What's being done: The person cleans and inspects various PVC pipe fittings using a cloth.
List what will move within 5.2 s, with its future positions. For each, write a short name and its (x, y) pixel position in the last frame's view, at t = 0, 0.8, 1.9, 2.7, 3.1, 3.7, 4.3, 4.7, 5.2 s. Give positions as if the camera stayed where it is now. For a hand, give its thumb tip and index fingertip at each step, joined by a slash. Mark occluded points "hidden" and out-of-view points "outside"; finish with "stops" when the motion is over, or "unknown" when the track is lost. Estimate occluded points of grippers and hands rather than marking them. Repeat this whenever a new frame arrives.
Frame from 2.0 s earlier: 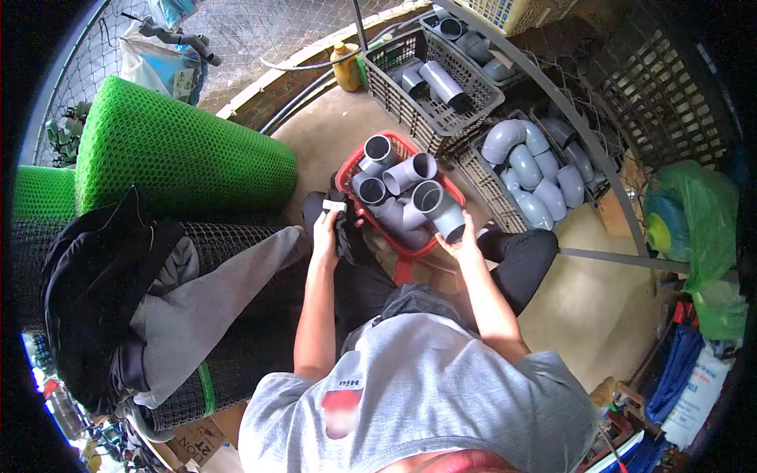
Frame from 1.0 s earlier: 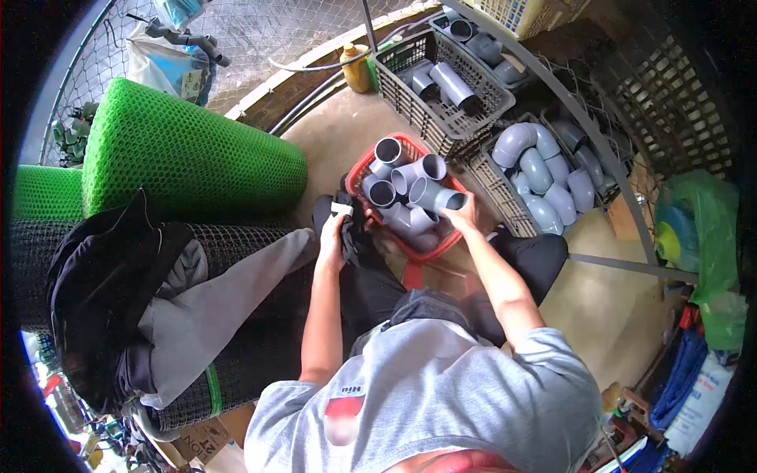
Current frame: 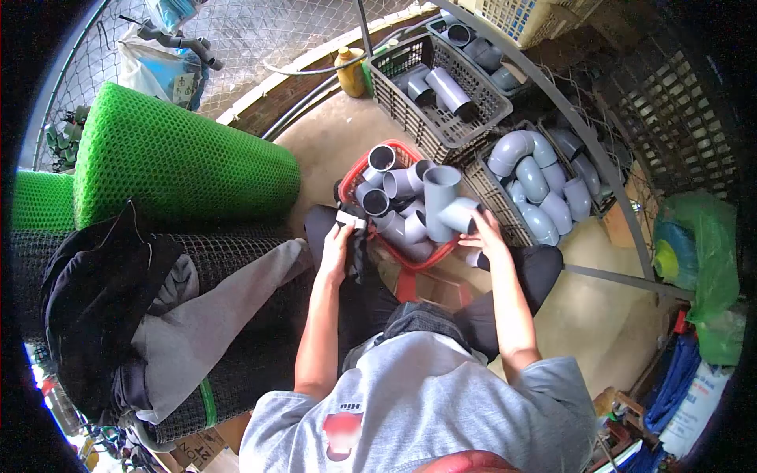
black cloth with white band: (355, 236) (435, 226) (406, 215) (391, 150) (380, 144) (390, 144) (400, 176) (412, 212) (457, 211)
blue-gray PVC tee fitting: (446, 205) (452, 214) (448, 227) (450, 228) (450, 228) (450, 228) (450, 228) hidden hidden
large lavender-gray PVC tee fitting: (450, 92) (450, 92) (450, 92) (450, 92) (448, 91) (429, 100) (413, 214) (453, 220) (486, 225)
left hand: (351, 223)/(361, 219) (459, 236)/(433, 223) (399, 219)/(397, 205) (389, 155)/(386, 147) (374, 153)/(372, 147) (371, 133)/(388, 131) (391, 212)/(405, 200) (446, 266)/(435, 233) (453, 257)/(456, 230)
right hand: (467, 210)/(474, 211) (447, 214)/(462, 206) (436, 227)/(463, 228) (458, 108)/(454, 109) (458, 100)/(457, 102) (452, 121)/(453, 125) (478, 256)/(499, 219) (473, 234)/(494, 200) (499, 244)/(525, 219)

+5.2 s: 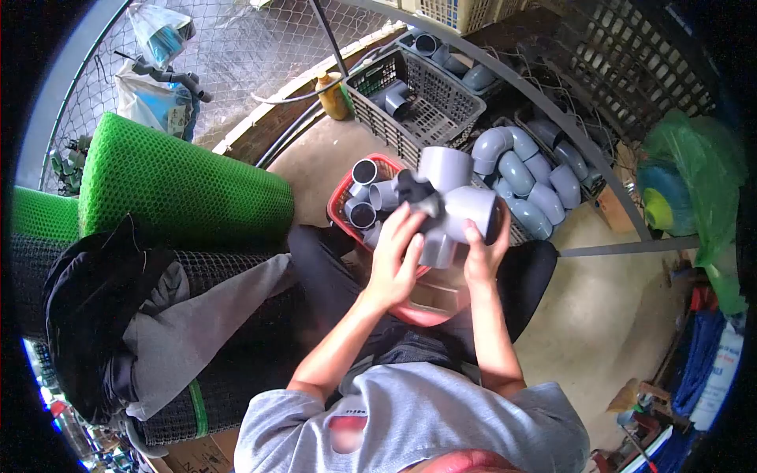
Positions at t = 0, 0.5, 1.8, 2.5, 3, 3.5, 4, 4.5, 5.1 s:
black cloth with white band: (418, 194) (404, 219) (376, 209) (368, 217) (374, 256) (400, 202) (385, 222) (393, 217) (382, 195)
large lavender-gray PVC tee fitting: (451, 206) (445, 213) (406, 229) (395, 255) (431, 259) (440, 227) (418, 255) (435, 249) (418, 223)
left hand: (419, 241)/(419, 214) (419, 222)/(397, 184) (396, 206)/(370, 181) (372, 225)/(373, 218) (378, 252)/(366, 250) (400, 222)/(395, 196) (396, 213)/(413, 206) (439, 261)/(435, 223) (374, 211)/(380, 189)
right hand: (466, 222)/(495, 197) (474, 228)/(486, 198) (400, 268)/(431, 213) (400, 275)/(400, 211) (411, 263)/(392, 257) (425, 258)/(431, 229) (406, 294)/(409, 260) (422, 265)/(418, 236) (473, 223)/(477, 200)

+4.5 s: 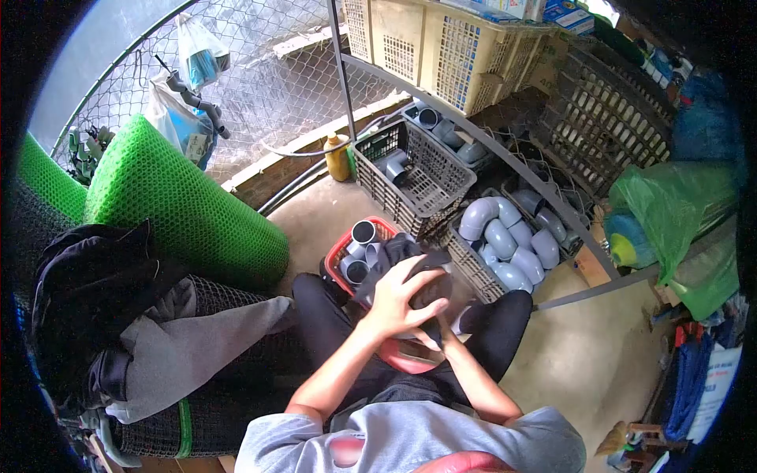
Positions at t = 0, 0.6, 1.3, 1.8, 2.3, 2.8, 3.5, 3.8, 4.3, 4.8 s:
black cloth with white band: (405, 263) (396, 244) (395, 293) (405, 321) (399, 314) (378, 306) (353, 297) (373, 251) (433, 247) (415, 257)
large lavender-gray PVC tee fitting: (433, 296) (422, 271) (442, 277) (448, 282) (450, 272) (436, 239) (423, 294) (417, 287) (437, 283) (447, 254)
left hand: (441, 300)/(439, 269) (388, 257)/(396, 239) (422, 306)/(407, 264) (427, 329)/(433, 290) (410, 321)/(429, 292) (418, 287)/(415, 254) (335, 262)/(346, 263) (369, 286)/(379, 233) (433, 241)/(426, 237) (451, 304)/(473, 268)
right hand: (421, 310)/(417, 286) (466, 273)/(468, 257) (476, 268)/(468, 263) (490, 264)/(476, 253) (494, 253)/(473, 248) (478, 263)/(482, 233) (441, 314)/(427, 301) (420, 315)/(426, 294) (422, 316)/(436, 278) (416, 310)/(437, 274)

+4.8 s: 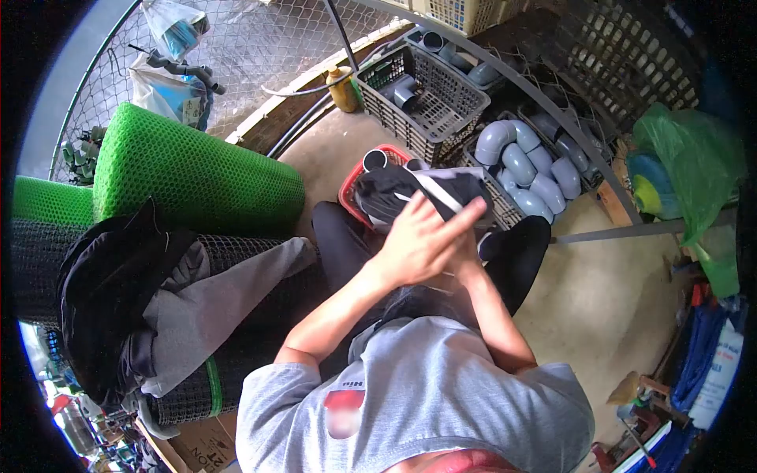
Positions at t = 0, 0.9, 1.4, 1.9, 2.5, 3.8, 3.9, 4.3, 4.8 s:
black cloth with white band: (414, 192) (404, 214) (427, 220) (395, 197) (400, 258) (358, 200) (363, 202) (391, 196) (400, 197)
large lavender-gray PVC tee fitting: (455, 183) (452, 179) (463, 184) (469, 183) (440, 222) (414, 196) (413, 197) (418, 191) (429, 198)
left hand: (456, 240)/(478, 203) (392, 210)/(395, 193) (449, 243)/(453, 233) (444, 238)/(446, 225) (387, 240)/(395, 229) (345, 196)/(347, 190) (360, 194)/(358, 190) (402, 193)/(395, 192) (434, 208)/(433, 201)
right hand: (424, 244)/(446, 204) (466, 197)/(449, 187) (468, 206)/(446, 203) (498, 221)/(463, 210) (454, 253)/(462, 175) (422, 192)/(445, 169) (421, 190)/(444, 171) (437, 194)/(456, 175) (442, 201)/(455, 185)

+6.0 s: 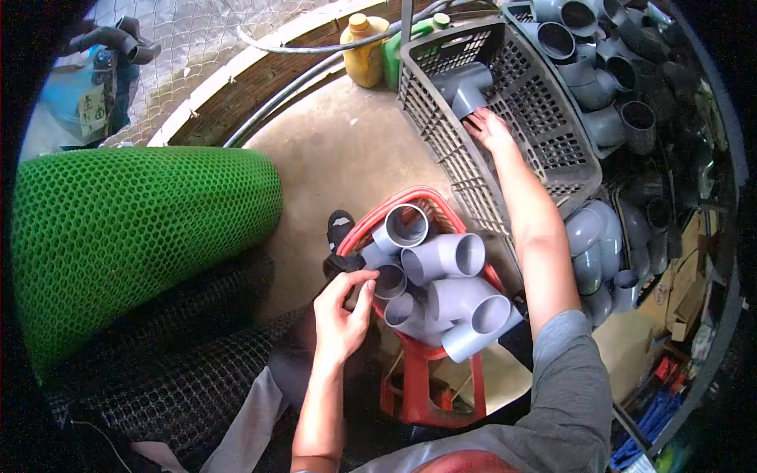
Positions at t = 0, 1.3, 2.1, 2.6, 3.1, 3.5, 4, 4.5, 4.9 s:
black cloth with white band: (344, 265) (467, 456) outside hidden outside outside outside outside outside
large blue-gray PVC tee fitting: (462, 90) (506, 427) (552, 452) outside outside outside outside (541, 471) (557, 472)
left hand: (373, 284)/(373, 275) (488, 445)/(485, 412) outside outside outside outside outside outside outside
right hand: (477, 106)/(475, 106) (561, 385)/(578, 373) (577, 442)/(551, 430) outside outside outside outside/(544, 471) (570, 470)/(575, 437) outside/(572, 440)

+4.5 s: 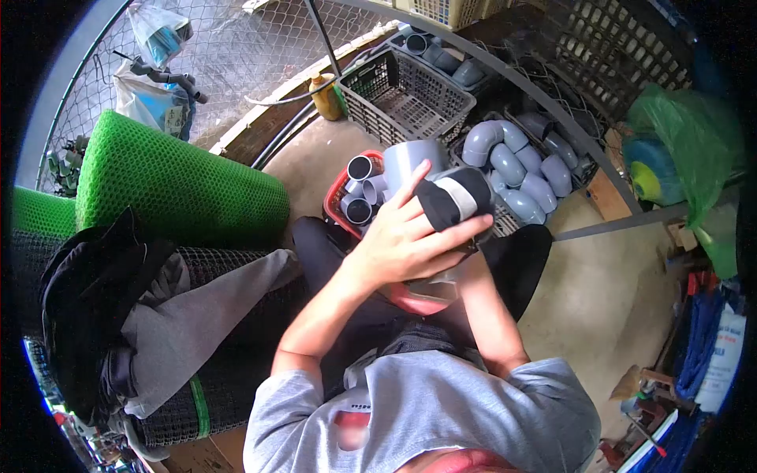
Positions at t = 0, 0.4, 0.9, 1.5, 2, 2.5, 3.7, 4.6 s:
black cloth with white band: (455, 203) (411, 172) (367, 163) (416, 190) (380, 186) (408, 208) (448, 217) (411, 228)
large blue-gray PVC tee fitting: (423, 171) (435, 165) (395, 202) (449, 169) (415, 204) (435, 229) (465, 174) (456, 193)
left hand: (458, 249)/(483, 222) (443, 199)/(448, 173) (364, 136)/(371, 128) (418, 224)/(443, 198) (387, 174)/(392, 155) (423, 222)/(416, 170) (456, 270)/(483, 247) (390, 212)/(406, 204)
right hand: (473, 186)/(456, 165) (454, 189)/(466, 178) (420, 228)/(428, 167) (463, 182)/(451, 174) (459, 190)/(456, 170) (452, 218)/(434, 201) (493, 190)/(483, 186) (484, 209)/(482, 202)

